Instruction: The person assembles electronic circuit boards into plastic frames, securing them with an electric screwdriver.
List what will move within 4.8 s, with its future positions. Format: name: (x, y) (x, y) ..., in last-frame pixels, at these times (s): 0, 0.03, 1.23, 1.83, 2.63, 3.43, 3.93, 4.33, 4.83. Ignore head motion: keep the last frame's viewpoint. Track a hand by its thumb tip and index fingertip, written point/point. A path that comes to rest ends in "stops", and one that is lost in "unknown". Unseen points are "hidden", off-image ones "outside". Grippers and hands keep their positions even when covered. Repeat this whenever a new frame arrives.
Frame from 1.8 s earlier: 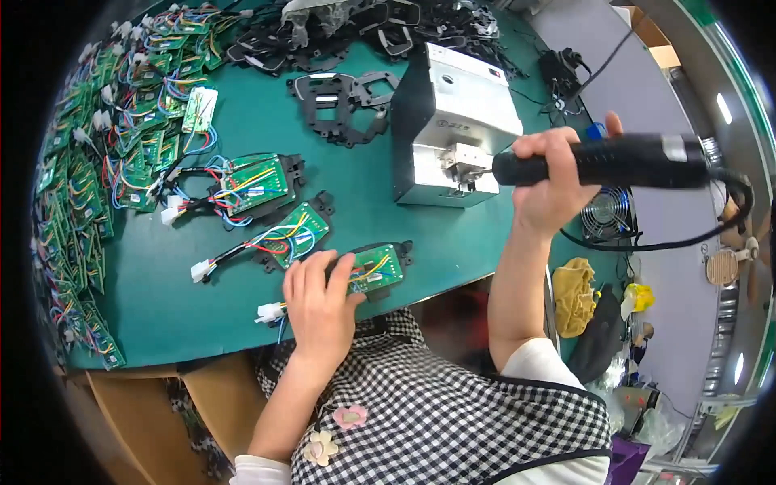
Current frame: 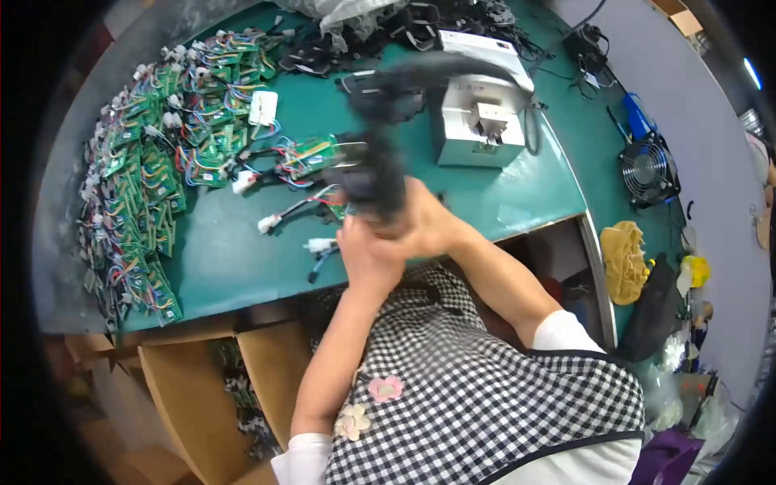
black electric screwdriver: (378, 164) (427, 178) (529, 168) (530, 165) (366, 192) (351, 196) (369, 197) (496, 167) (517, 175)
circuit board assembled in black frame: hidden hidden (310, 218) (313, 199) (308, 252) (312, 415) (315, 419) hidden hidden
circuit board assembled in black frame: (336, 205) (336, 205) (312, 192) (313, 177) (292, 234) hidden hidden hidden hidden
circuit board assembled in black frame: (313, 156) (313, 156) (313, 156) (317, 157) (291, 211) hidden hidden hidden hidden
left hand: (400, 235)/(391, 210) (400, 239)/(389, 209) (304, 228)/(295, 166) (300, 213)/(302, 144) (318, 281)/(277, 230) (324, 420)/(294, 410) (331, 424)/(300, 422) (169, 374)/(160, 377) (352, 113)/(360, 106)
right hand: (376, 247)/(355, 191) (380, 244)/(368, 182) (463, 202)/(475, 147) (480, 190)/(491, 143) (347, 214)/(337, 160) (343, 228)/(344, 175) (353, 239)/(356, 194) (434, 176)/(451, 146) (448, 192)/(484, 140)

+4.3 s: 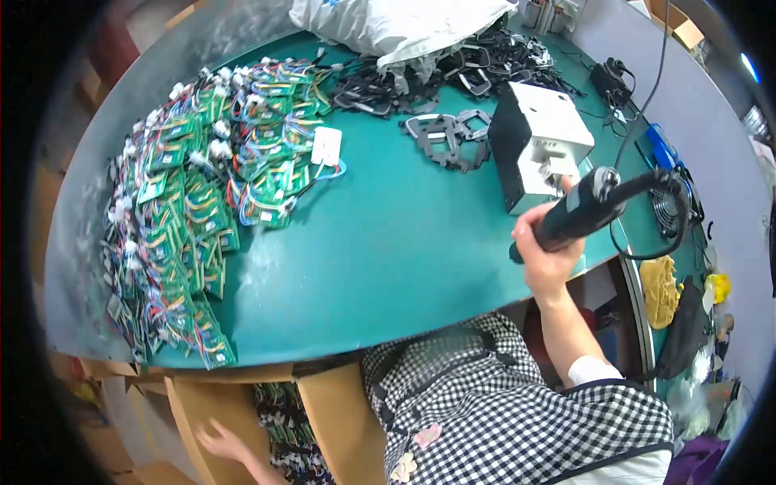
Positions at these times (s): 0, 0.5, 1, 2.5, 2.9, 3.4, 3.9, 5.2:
black electric screwdriver: (572, 215) (582, 218) (585, 210) (607, 163) (569, 150) (530, 146) (519, 149) (529, 180)
black plastic frame: (439, 139) (430, 144) (443, 225) stops
green circuit board with wires: (326, 145) (326, 145) (326, 145) (412, 258) (419, 239) (437, 233) (440, 233) (452, 236)
left hand: (208, 421)/(197, 424) (413, 159)/(420, 152) (422, 210)/(399, 191) (408, 298)/(402, 251) (404, 284)/(395, 238) (428, 272)/(420, 233) (430, 271)/(422, 231) (444, 267)/(435, 230)
right hand: (519, 224)/(535, 198) (526, 237)/(550, 188) (540, 225)/(561, 187) (576, 162)/(593, 129) (526, 160)/(548, 116) (471, 166)/(508, 116) (448, 195)/(456, 136) (470, 228)/(462, 175)

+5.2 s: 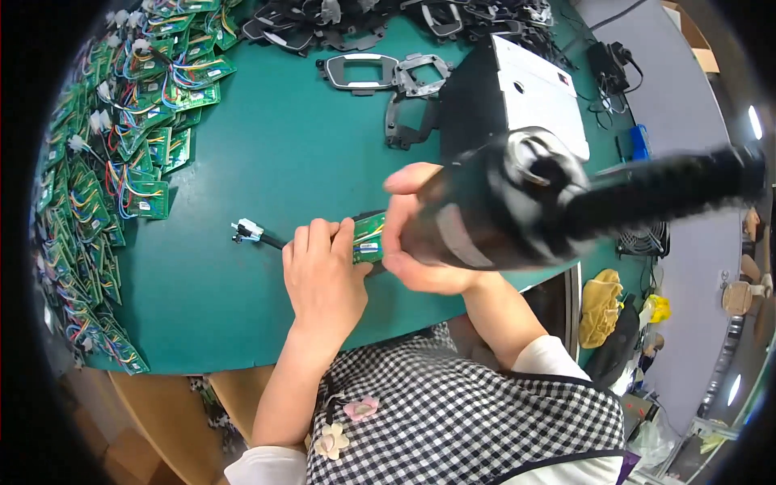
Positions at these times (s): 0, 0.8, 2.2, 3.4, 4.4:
black electric screwdriver: (491, 209) (648, 198) (628, 225) (446, 194) (542, 228)
black plastic frame: (373, 240) (376, 245) (381, 246) hidden (282, 186)
green circuit board with wires: (367, 239) (368, 243) (376, 246) hidden (276, 185)
black plastic frame: (411, 121) (411, 121) (411, 121) (411, 121) (396, 117)
left hand: (357, 265)/(347, 222) (336, 273)/(325, 236) (359, 277)/(349, 249) (349, 264)/(357, 252) (365, 135)/(342, 116)
right hand: (389, 260)/(389, 181) (597, 177)/(641, 142) (494, 208)/(534, 146) (342, 272)/(355, 188) (457, 251)/(496, 180)

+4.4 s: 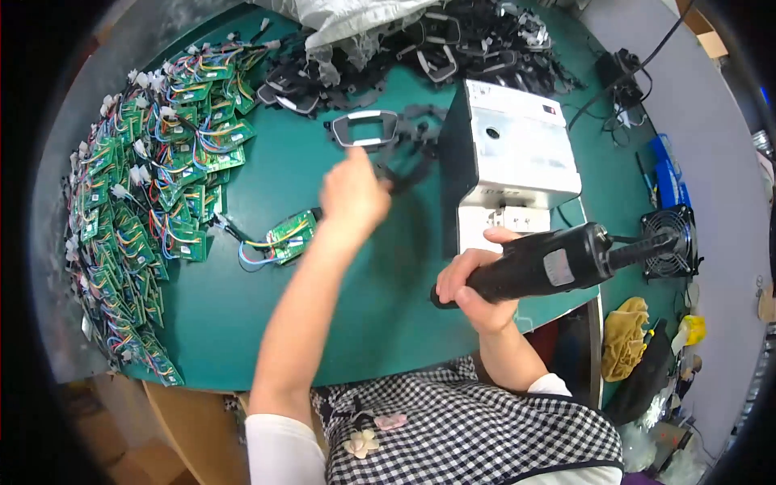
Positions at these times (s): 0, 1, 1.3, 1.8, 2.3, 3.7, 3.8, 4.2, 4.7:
black electric screwdriver: (533, 268) (538, 274) (631, 275) (647, 234) (564, 279) (626, 310) (659, 246) (593, 294) (506, 279)
black plastic frame: (405, 166) (405, 305) (405, 305) (405, 305) (405, 305) (405, 305) (405, 305) (414, 290) (408, 296)
green circuit board with wires: (184, 242) (164, 227) (330, 303) (380, 306) (403, 306) (404, 300) (412, 295) (408, 290) (405, 297)
left hand: (380, 185)/(357, 169) (189, 248)/(163, 209) (322, 323)/(312, 274) (364, 327)/(366, 282) (380, 321)/(395, 287) (387, 323)/(396, 284) (395, 325)/(400, 283) stops
right hand: (452, 293)/(485, 224) (464, 295)/(519, 212) (580, 271)/(636, 206) (549, 253)/(589, 158) (486, 288)/(555, 207) (546, 283)/(614, 201) (592, 236)/(660, 174) (521, 296)/(591, 217) (424, 318)/(428, 245)

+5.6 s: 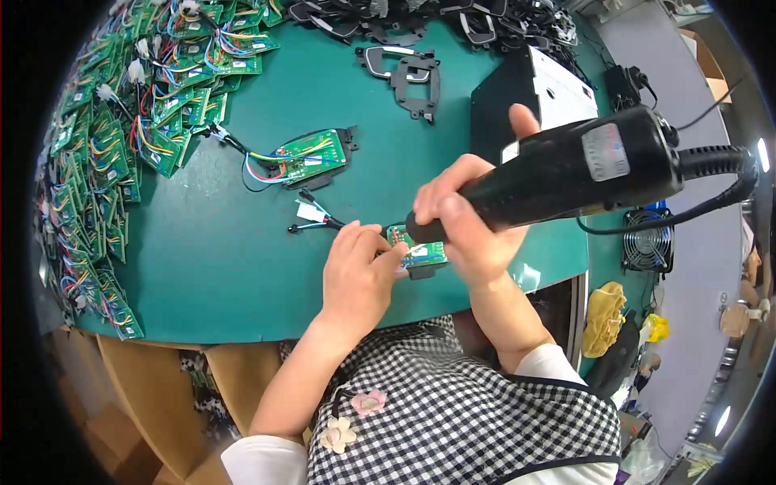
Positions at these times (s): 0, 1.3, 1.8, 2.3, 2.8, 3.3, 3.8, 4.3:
black electric screwdriver: (552, 173) (568, 259) (545, 223) (502, 210) (601, 229) (552, 219) (570, 222) (555, 241)
black plastic frame: (420, 251) (422, 237) (423, 242) (371, 199) (311, 151) stops
green circuit board with wires: (416, 246) (418, 235) (418, 239) (364, 198) (302, 151) (304, 149) stops
black plastic frame: (416, 85) (416, 85) (416, 85) (416, 85) (416, 85) (412, 93) (405, 232) (415, 242)
left hand: (397, 267)/(400, 251) (394, 244)/(401, 235) (395, 254)/(408, 247) (392, 243)/(393, 242) (275, 172)/(276, 164) (386, 102)/(392, 97) (422, 269)/(412, 256) (253, 73)/(243, 38)
right hand: (449, 195)/(524, 110) (496, 265)/(570, 183) (437, 248)/(493, 160) (396, 273)/(397, 222) (520, 254)/(564, 158) (478, 243)/(510, 172) (513, 233)/(546, 164) (481, 262)/(543, 169)

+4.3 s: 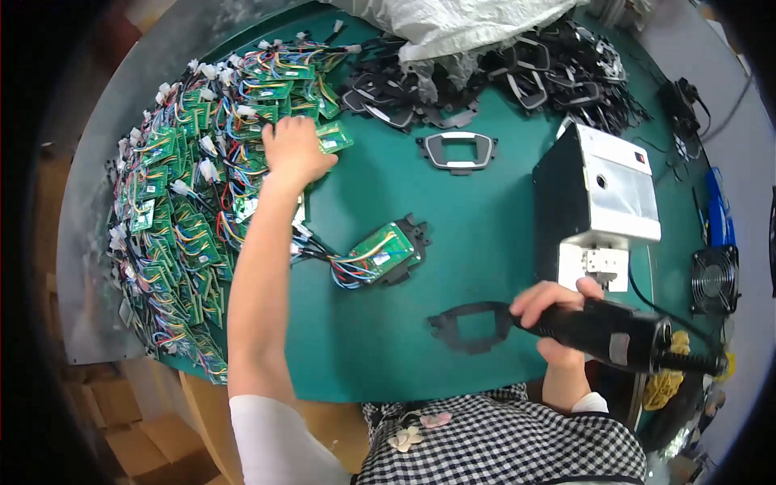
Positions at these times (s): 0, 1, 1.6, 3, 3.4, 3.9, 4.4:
black electric screwdriver: (594, 331) (691, 273) (621, 289) (666, 329) (611, 287) (700, 321) (618, 320)
black plastic frame: (473, 327) (473, 327) (473, 327) (486, 316) stops
green circuit board with wires: (329, 138) (469, 319) (482, 316) (482, 318) stops
left hand: (326, 161)/(308, 127) (449, 340)/(446, 294) (466, 340)/(473, 302) (454, 337)/(461, 304) (456, 342)/(463, 309) (455, 341)/(452, 306) (461, 340)/(465, 321)
right hand: (532, 347)/(587, 267) (653, 278)/(687, 213) (551, 294)/(613, 228) (624, 330)/(673, 260) (530, 317)/(573, 243) (673, 310)/(719, 256) (546, 331)/(606, 244)

